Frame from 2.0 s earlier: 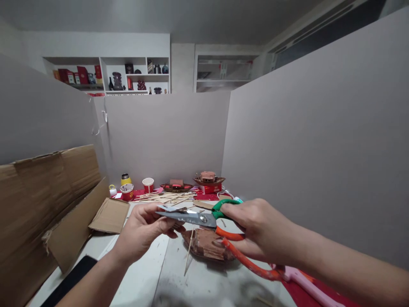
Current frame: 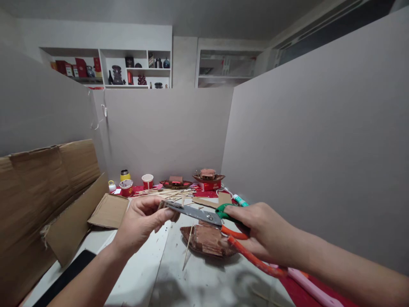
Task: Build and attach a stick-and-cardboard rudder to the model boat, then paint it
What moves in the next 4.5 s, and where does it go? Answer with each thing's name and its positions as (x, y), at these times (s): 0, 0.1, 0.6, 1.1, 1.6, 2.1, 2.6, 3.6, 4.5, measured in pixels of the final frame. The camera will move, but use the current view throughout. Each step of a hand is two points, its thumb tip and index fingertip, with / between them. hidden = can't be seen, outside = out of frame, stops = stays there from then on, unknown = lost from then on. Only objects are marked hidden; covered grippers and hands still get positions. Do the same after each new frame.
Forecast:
scissors with green and orange handles: (222, 223) (221, 222) (212, 218) (221, 215) (221, 221) (225, 226) (232, 218) (222, 224) (225, 222)
small corrugated cardboard rudder piece: (167, 207) (169, 207) (177, 215) (173, 208) (176, 214) (176, 215) (167, 205) (172, 210) (165, 203)
left hand: (174, 209)/(175, 214) (176, 210)/(176, 214) (184, 214)/(184, 219) (177, 208)/(181, 214) (184, 218)/(186, 222) (186, 222)/(189, 227) (175, 210)/(173, 211) (181, 213)/(184, 216) (174, 208)/(174, 211)
right hand: (222, 235)/(234, 230) (224, 234)/(234, 230) (214, 228)/(224, 226) (218, 231)/(227, 222) (222, 234)/(232, 227) (225, 238)/(237, 233) (230, 234)/(242, 230) (218, 242)/(229, 234) (221, 237)/(235, 235)

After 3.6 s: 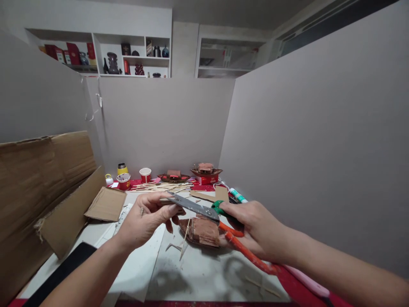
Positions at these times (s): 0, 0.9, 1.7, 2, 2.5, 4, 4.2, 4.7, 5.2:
scissors with green and orange handles: (220, 217) (223, 215) (222, 221) (222, 222) (226, 222) (224, 225) (225, 226) (229, 204) (238, 200)
small corrugated cardboard rudder piece: (170, 204) (163, 197) (164, 210) (164, 206) (165, 207) (164, 208) (164, 208) (166, 196) (173, 198)
left hand: (180, 206)/(182, 210) (173, 202)/(172, 205) (177, 211)/(179, 221) (177, 211)/(181, 216) (178, 212)/(180, 221) (177, 211)/(178, 220) (177, 212)/(179, 219) (167, 192)/(179, 200) (171, 194)/(172, 192)
right hand: (216, 235)/(226, 227) (219, 230)/(233, 228) (219, 238)/(232, 231) (220, 238)/(234, 233) (225, 233)/(241, 232) (221, 242)/(237, 238) (221, 241)/(238, 238) (224, 216)/(239, 218) (238, 203)/(248, 205)

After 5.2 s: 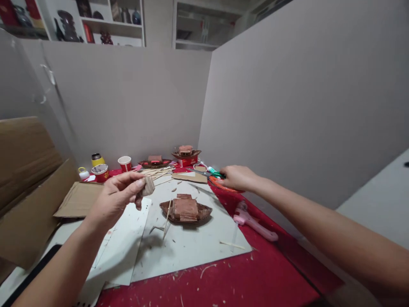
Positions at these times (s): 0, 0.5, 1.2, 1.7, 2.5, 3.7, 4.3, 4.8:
scissors with green and orange handles: (213, 177) (209, 184) (214, 189) stops
small corrugated cardboard rudder piece: (148, 186) (158, 184) (161, 212) (163, 227) (186, 235) (174, 234) (172, 234) (171, 238)
left hand: (144, 182)/(147, 179) (153, 186)/(154, 180) (161, 212)/(155, 208) (164, 224)/(158, 226) (174, 226)/(172, 232) (169, 230)/(168, 234) stops
right hand: (213, 180)/(222, 181) (211, 186)/(212, 182) (204, 223)/(200, 221) (187, 270)/(198, 276) (188, 238)/(189, 250) (174, 234)/(178, 249) (170, 236)/(176, 250) (171, 240)/(176, 251)

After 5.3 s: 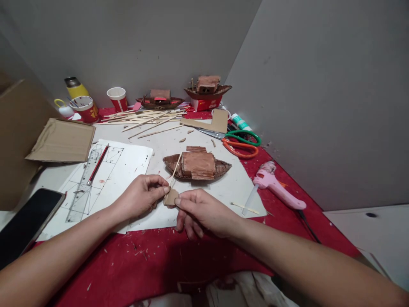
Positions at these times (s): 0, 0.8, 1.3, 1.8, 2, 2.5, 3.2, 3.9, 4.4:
small corrugated cardboard rudder piece: (171, 198) (170, 199) (171, 198) (170, 198) (170, 198) (171, 199) (171, 200) (176, 198) (179, 198)
left hand: (170, 189)/(169, 193) (172, 189)/(169, 196) (172, 188)/(168, 195) (175, 188)/(171, 193) (174, 188)/(171, 194) (174, 187)/(170, 193) (179, 194)/(168, 192) (173, 188)/(170, 189) (173, 194)/(172, 194)
right hand: (171, 201)/(176, 212) (169, 203)/(176, 213) (171, 203)/(176, 211) (171, 206)/(175, 212) (172, 204)/(179, 212) (169, 198)/(177, 209) (171, 201)/(178, 210) (177, 195)/(184, 208) (179, 198)/(189, 210)

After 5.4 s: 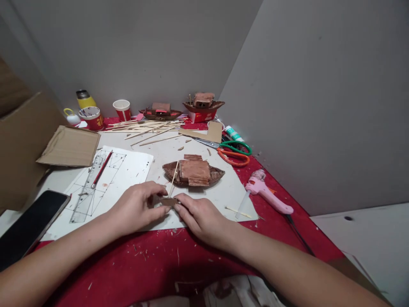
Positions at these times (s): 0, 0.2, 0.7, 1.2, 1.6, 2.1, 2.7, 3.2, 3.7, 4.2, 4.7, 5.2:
small corrugated cardboard rudder piece: (168, 202) (168, 198) (164, 191) (166, 197) (167, 197) (163, 192) hidden hidden hidden hidden hidden hidden
left hand: (167, 208)/(168, 202) (164, 199)/(163, 206) (165, 196)/(167, 190) (169, 200)/(170, 195) (170, 202)/(172, 196) (166, 193)/(158, 191) (170, 203)/(159, 202) (165, 194)/(156, 194) (173, 193)/(166, 190) (180, 190)/(172, 188) (177, 188)/(173, 188) (176, 186)/(173, 188)
right hand: (176, 208)/(175, 211) (178, 204)/(177, 211) (175, 207)/(172, 208) (174, 203)/(171, 203) (174, 202)/(172, 202) (177, 200)/(171, 201) (183, 199)/(176, 200) (200, 179)/(196, 160) (200, 189)/(194, 147) (199, 192)/(188, 151) (201, 150)/(194, 132) (181, 151)/(181, 159)

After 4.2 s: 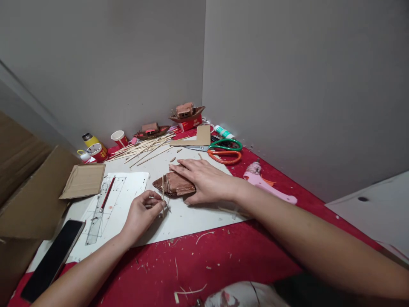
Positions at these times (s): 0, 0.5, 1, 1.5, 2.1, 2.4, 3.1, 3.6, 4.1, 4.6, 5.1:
left hand: (167, 202)/(161, 202) (165, 201)/(162, 202) (165, 199)/(163, 202) (164, 197)/(165, 202) (163, 196)/(164, 203) (162, 196)/(164, 202) (162, 197)/(163, 203) (162, 198)/(163, 205) (162, 198)/(164, 202) (146, 190)/(151, 199) (126, 195)/(130, 207)
right hand: (188, 201)/(170, 166) (176, 164)/(170, 149) (164, 167)/(169, 173) (164, 171)/(173, 179) (165, 175)/(172, 181) (163, 170)/(171, 176) (163, 188)/(168, 190) (163, 188)/(169, 194) (163, 188)/(167, 192) (176, 201)/(183, 209) (176, 242)/(183, 237)

